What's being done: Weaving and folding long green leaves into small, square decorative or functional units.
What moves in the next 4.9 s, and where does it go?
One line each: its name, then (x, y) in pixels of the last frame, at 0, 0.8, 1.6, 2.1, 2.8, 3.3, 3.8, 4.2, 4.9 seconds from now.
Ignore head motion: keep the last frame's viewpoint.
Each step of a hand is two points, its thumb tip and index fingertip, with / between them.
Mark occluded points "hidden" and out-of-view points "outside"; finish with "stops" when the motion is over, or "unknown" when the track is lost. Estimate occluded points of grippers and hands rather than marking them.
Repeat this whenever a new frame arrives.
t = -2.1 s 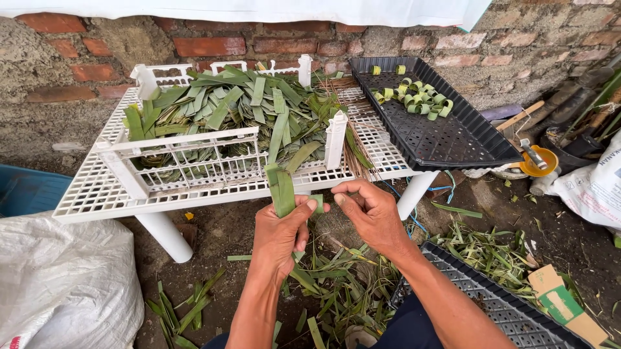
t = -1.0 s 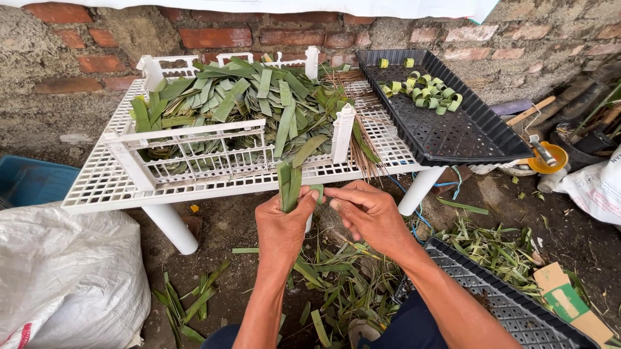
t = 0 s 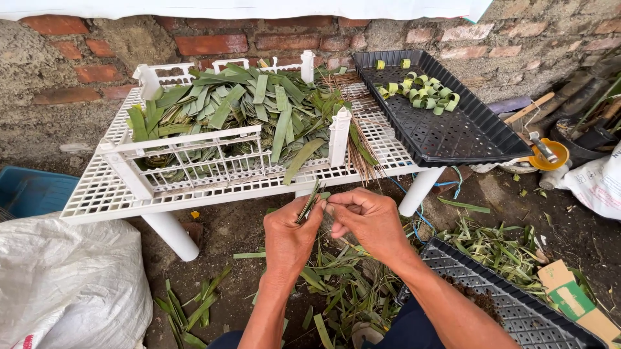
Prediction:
bunch of green leaf strips: (309, 205) (289, 191) (298, 195) (303, 194) (300, 190) (311, 193) (304, 193) (277, 192) (302, 186)
small green leaf ring: (323, 198) (317, 200) (328, 207) (333, 200) (332, 197) (337, 194) (343, 197) (434, 118) hidden
left hand: (319, 205)/(324, 199) (313, 202)/(318, 197) (322, 210)/(331, 204) (327, 209)/(335, 199) (328, 200)/(333, 194) (334, 201)/(338, 195) (333, 202)/(335, 192) (286, 190)/(296, 179) (310, 196)/(310, 191)
right hand: (330, 211)/(329, 201) (329, 204)/(327, 209) (340, 203)/(333, 202) (342, 200)/(336, 198) (349, 196)/(342, 195) (346, 196)/(343, 198) (351, 195)/(347, 198) (439, 124)/(455, 117) (334, 180)/(330, 158)

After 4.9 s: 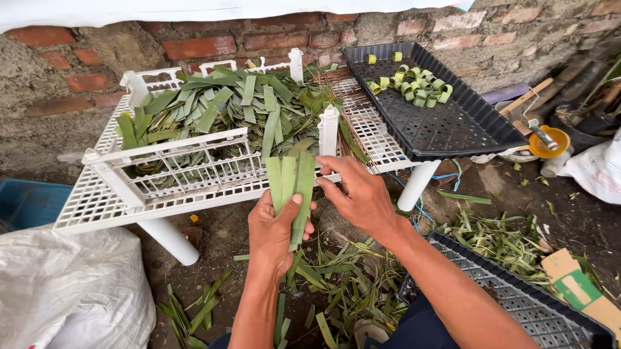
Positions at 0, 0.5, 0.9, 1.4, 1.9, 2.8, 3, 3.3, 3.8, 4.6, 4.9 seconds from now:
bunch of green leaf strips: (290, 186) (294, 183) (294, 182) (283, 183) (301, 191) (281, 186) (284, 186) (282, 185) (291, 191) (274, 185) (267, 184)
green leaf strip for a ring: hidden (318, 184) (321, 193) (311, 189) (327, 193) (312, 195) (314, 197) (314, 200) (312, 200) (302, 197) (296, 192)
left hand: (299, 196)/(299, 191) (308, 194)/(308, 187) (314, 197)/(313, 191) (305, 194)/(303, 188) (323, 206)/(322, 203) (299, 195)/(303, 192) (300, 197)/(308, 191) (303, 195)/(305, 191) (312, 199)/(307, 204) (302, 193)/(297, 196) (298, 192)/(293, 192)
right hand: (323, 179)/(317, 157) (335, 173)/(324, 159) (338, 173)/(327, 160) (328, 174)/(326, 161) (337, 168)/(329, 158) (314, 190)/(313, 178) (315, 190)/(314, 182) (321, 192)/(317, 191) (318, 195)/(318, 196) (325, 192)/(306, 174) (322, 197)/(306, 183)

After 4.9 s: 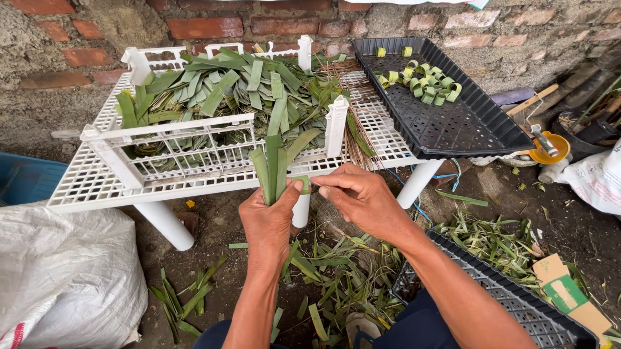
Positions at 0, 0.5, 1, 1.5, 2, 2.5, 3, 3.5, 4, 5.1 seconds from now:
bunch of green leaf strips: (272, 174) (285, 178) (295, 184) (311, 194) (282, 179) (269, 173) (273, 174) (276, 176) stops
green leaf strip for a ring: (302, 184) (307, 183) (311, 183) (310, 186) (309, 190) (306, 185) (312, 189) (316, 191) stops
left hand: (303, 184)/(298, 184) (308, 184)/(305, 183) (309, 185)/(310, 180) (312, 190)/(319, 183) (306, 191)/(306, 191) (304, 187)/(303, 182) (307, 191)/(308, 185) (309, 195)/(314, 188) stops
right hand: (327, 190)/(312, 175) (322, 197)/(316, 183) (323, 196)/(315, 183) (329, 198)/(325, 190) (327, 194)/(324, 191) (326, 191)/(320, 186) (330, 187)/(320, 185) (330, 189)/(323, 190) stops

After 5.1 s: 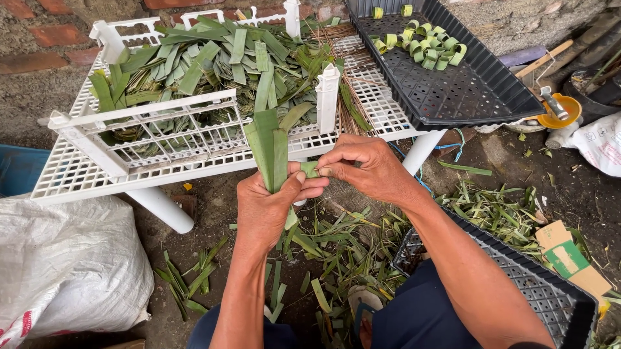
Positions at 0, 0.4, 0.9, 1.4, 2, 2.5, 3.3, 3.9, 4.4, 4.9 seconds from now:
bunch of green leaf strips: (269, 155) (272, 153) (318, 166) (266, 148) (274, 151) (219, 148) (295, 152) (286, 159) (285, 155) (284, 161)
green leaf strip for a ring: (310, 170) (309, 167) (303, 166) (297, 165) (304, 158) (416, 86) hidden hidden hidden hidden
left hand: (302, 176)/(307, 169) (302, 176)/(308, 166) (307, 176)/(307, 166) (291, 168)/(293, 167) (298, 165)/(299, 161) (250, 150)/(257, 142) (317, 168)/(318, 162) (317, 166)/(317, 164) (312, 168)/(318, 162) (299, 168)/(297, 150)
right hand: (324, 167)/(317, 164) (322, 167)/(316, 164) (310, 163)/(313, 167) (311, 162)/(304, 161) (312, 158)/(312, 158) (415, 100)/(410, 93) (340, 144)/(329, 133) (343, 139)/(334, 136) (327, 149)/(321, 143) (314, 167)/(314, 152)

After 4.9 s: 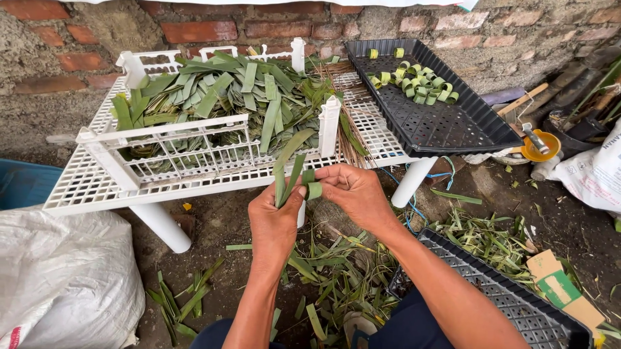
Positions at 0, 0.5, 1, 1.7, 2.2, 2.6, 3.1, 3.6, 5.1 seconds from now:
bunch of green leaf strips: (286, 182) (281, 175) (289, 182) (272, 178) (272, 179) (304, 190) (291, 186) (273, 179) (274, 177)
left hand: (300, 188)/(299, 172) (296, 182)/(308, 185) (314, 190)/(308, 193) (303, 187)/(299, 184) (303, 186)/(295, 178) (303, 188)/(307, 179) (304, 193)/(306, 187) (310, 194)/(312, 190) (308, 191)/(308, 186)
right hand: (314, 188)/(314, 175) (320, 187)/(317, 182) (319, 188)/(317, 189) (328, 183)/(311, 166) (315, 195)/(311, 182) (318, 193)/(313, 185) (319, 192)/(316, 189) (328, 191)/(319, 189) (324, 184)/(315, 183)

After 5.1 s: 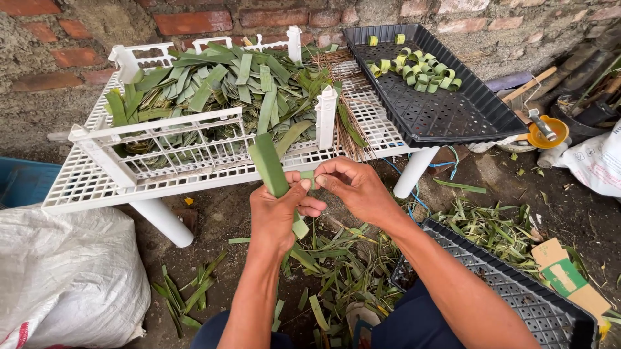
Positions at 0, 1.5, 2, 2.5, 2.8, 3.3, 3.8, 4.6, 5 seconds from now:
bunch of green leaf strips: (271, 170) (303, 184) (306, 182) (304, 180) (309, 183) (281, 179) (298, 182) (283, 180) (284, 178)
dark green leaf strip: hidden (316, 175) (327, 180) (325, 183) (327, 184) (315, 182) (330, 176) (318, 184) (318, 188)
left hand: (306, 183)/(306, 179) (318, 190)/(324, 182) (328, 190)/(329, 191) (325, 190)/(325, 191) (321, 193)/(324, 193) (301, 190)/(305, 181) (319, 188)/(327, 193) (304, 182)/(306, 174) (307, 179)/(314, 181)
right hand: (321, 176)/(313, 175) (343, 158)/(344, 134) (343, 156)/(345, 127) (351, 157)/(338, 140) (336, 163)/(340, 134) (339, 164)/(332, 157) (338, 163)/(329, 151) (325, 183)/(321, 170) (329, 183)/(318, 177)

